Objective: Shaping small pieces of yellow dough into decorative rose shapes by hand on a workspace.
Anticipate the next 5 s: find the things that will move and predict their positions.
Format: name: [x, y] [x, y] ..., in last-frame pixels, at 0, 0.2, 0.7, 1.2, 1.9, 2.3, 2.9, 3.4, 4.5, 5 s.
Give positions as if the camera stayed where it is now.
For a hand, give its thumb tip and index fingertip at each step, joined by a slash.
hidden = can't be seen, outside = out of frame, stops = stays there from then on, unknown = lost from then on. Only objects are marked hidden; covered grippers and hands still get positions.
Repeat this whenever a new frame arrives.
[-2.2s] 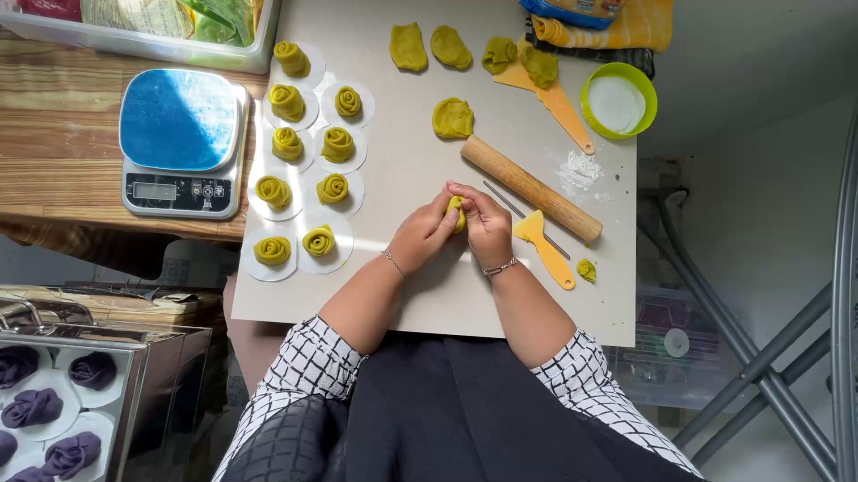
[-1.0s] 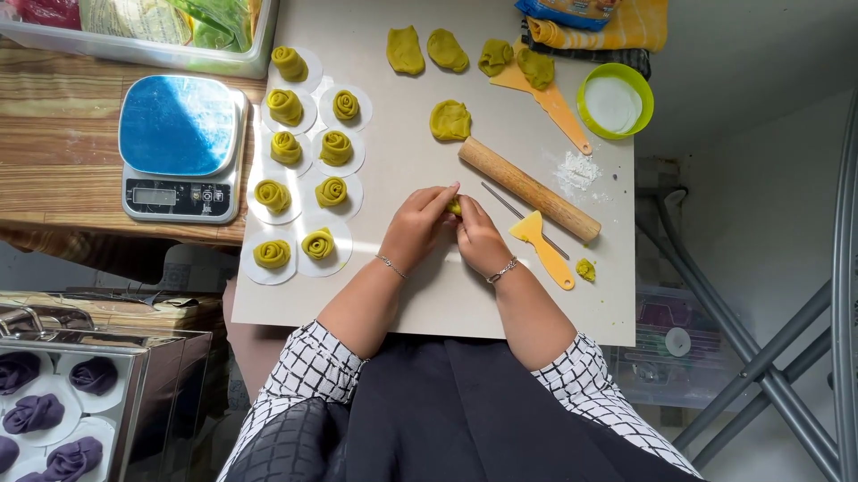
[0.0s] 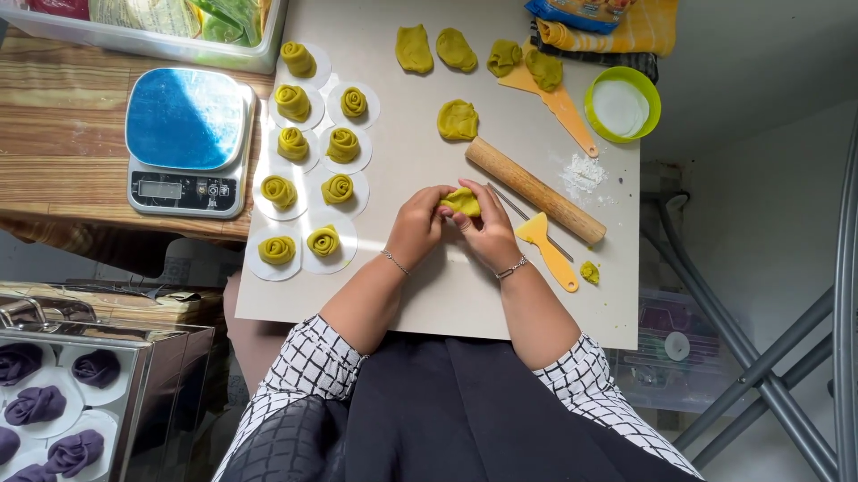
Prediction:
small piece of yellow dough: [461, 202] [455, 209] [467, 208] [476, 242] [466, 231] [465, 235] [463, 229] [461, 234] [463, 240] [459, 244]
left hand: [450, 206]/[453, 191] [442, 204]/[448, 199] [458, 216]/[464, 199] [467, 230]/[471, 227] [451, 228]/[456, 225] [454, 231]/[457, 230] [464, 237]/[458, 229] [468, 252]/[459, 225] [453, 220]/[453, 227] [453, 217]/[454, 217]
right hand: [451, 215]/[461, 179] [445, 222]/[453, 184] [473, 209]/[466, 209] [469, 271]/[476, 221] [453, 245]/[465, 212] [461, 246]/[468, 214] [465, 240]/[477, 207] [461, 228]/[473, 207] [466, 212]/[478, 202] [460, 229]/[477, 193]

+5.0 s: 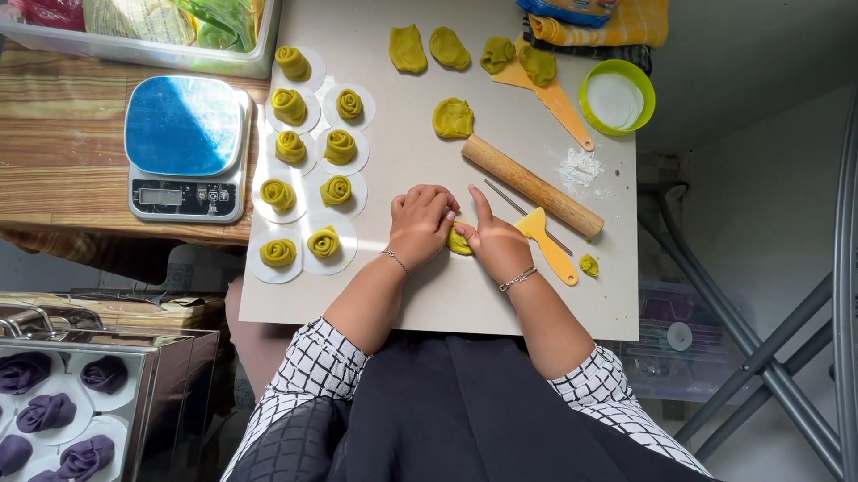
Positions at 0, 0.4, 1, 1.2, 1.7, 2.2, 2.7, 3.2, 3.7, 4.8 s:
left hand: [452, 215]/[453, 215] [461, 218]/[453, 210] [471, 232]/[459, 199] [467, 235]/[460, 193] [474, 247]/[460, 189] [460, 234]/[453, 186] [449, 220]/[447, 187] [445, 221]/[446, 183] [453, 220]/[446, 185] [455, 223]/[451, 187]
right hand: [459, 226]/[474, 190] [482, 217]/[482, 191] [487, 214]/[481, 200] [481, 213]/[479, 201] [467, 219]/[473, 207] [463, 224]/[470, 203] [460, 228]/[469, 203] [465, 224]/[469, 203] [471, 218]/[469, 204] [471, 217]/[468, 203]

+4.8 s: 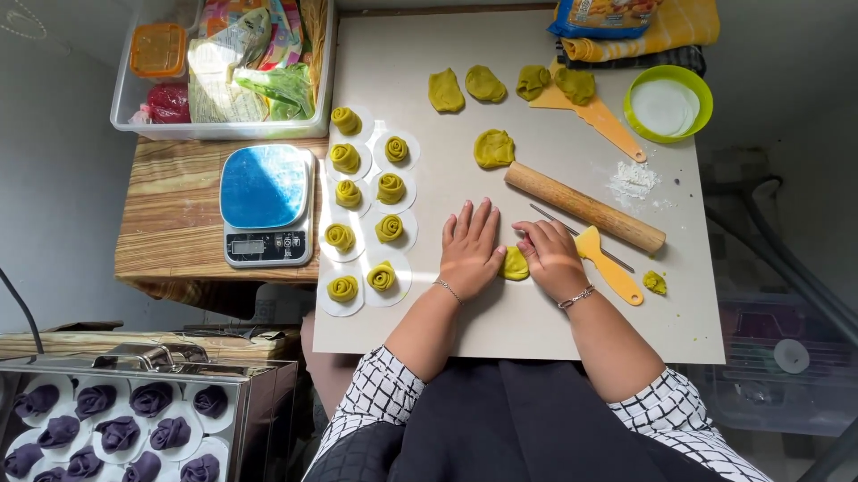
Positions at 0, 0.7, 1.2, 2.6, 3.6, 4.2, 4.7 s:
left hand: [503, 248]/[497, 213] [502, 246]/[494, 214] [513, 255]/[495, 211] [518, 255]/[495, 211] [507, 250]/[491, 210] [501, 260]/[493, 210] [468, 258]/[477, 213]

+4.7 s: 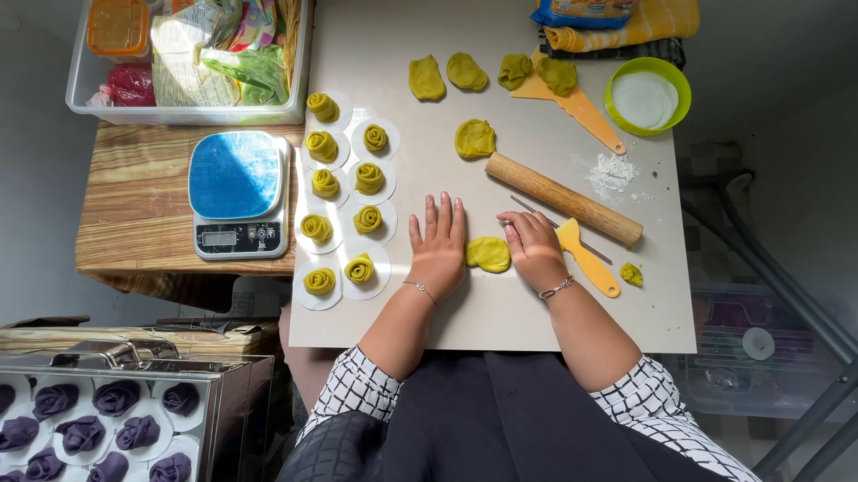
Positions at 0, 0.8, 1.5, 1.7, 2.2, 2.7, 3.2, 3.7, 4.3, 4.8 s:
left hand: [449, 249]/[459, 204] [476, 270]/[449, 204] [487, 259]/[461, 212] [491, 260]/[458, 208] [485, 249]/[449, 204] [478, 240]/[451, 204] [494, 257]/[454, 206] [480, 242]/[454, 205] [498, 266]/[454, 208] [500, 263]/[456, 207]

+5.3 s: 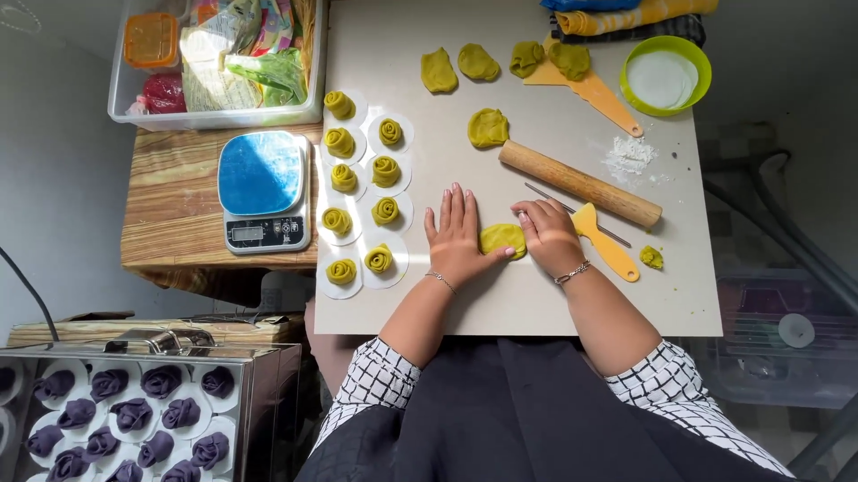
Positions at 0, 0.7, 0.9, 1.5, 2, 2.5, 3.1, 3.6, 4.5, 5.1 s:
left hand: [514, 251]/[470, 194] [504, 233]/[469, 194] [510, 237]/[468, 194] [504, 222]/[463, 190] [509, 225]/[463, 189] [510, 248]/[471, 195] [525, 257]/[475, 194] [509, 249]/[469, 194] [495, 223]/[466, 190] [489, 221]/[463, 190]

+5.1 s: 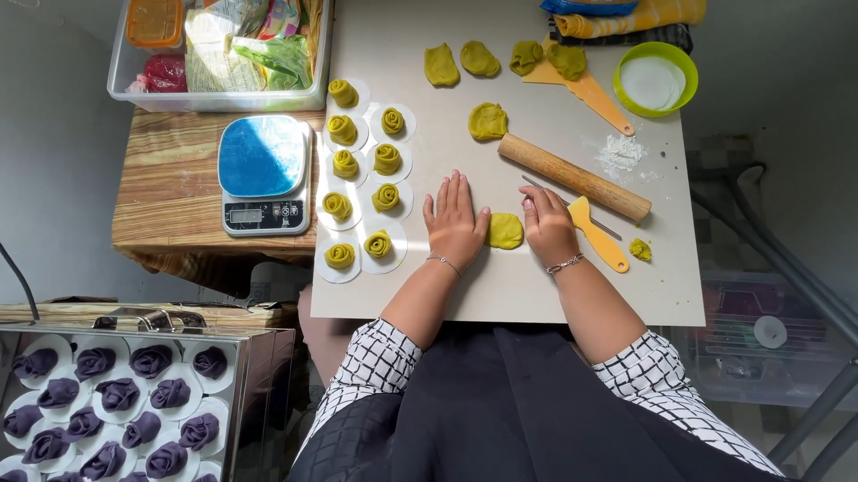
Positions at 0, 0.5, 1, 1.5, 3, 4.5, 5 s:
small piece of yellow dough: [504, 230] [484, 230] [485, 229] [496, 229] [505, 216] [501, 206] [506, 213]
left hand: [488, 210]/[464, 179] [461, 205]/[460, 179] [463, 208]/[466, 190] [483, 221]/[488, 213] [493, 228]/[491, 220] [472, 226]/[485, 198] [502, 233]/[498, 198]
right hand: [529, 201]/[520, 192] [484, 243]/[482, 213] [491, 233]/[487, 221] [502, 240]/[496, 220] [519, 219]/[516, 194] [486, 225]/[503, 187] [502, 215]/[502, 211]

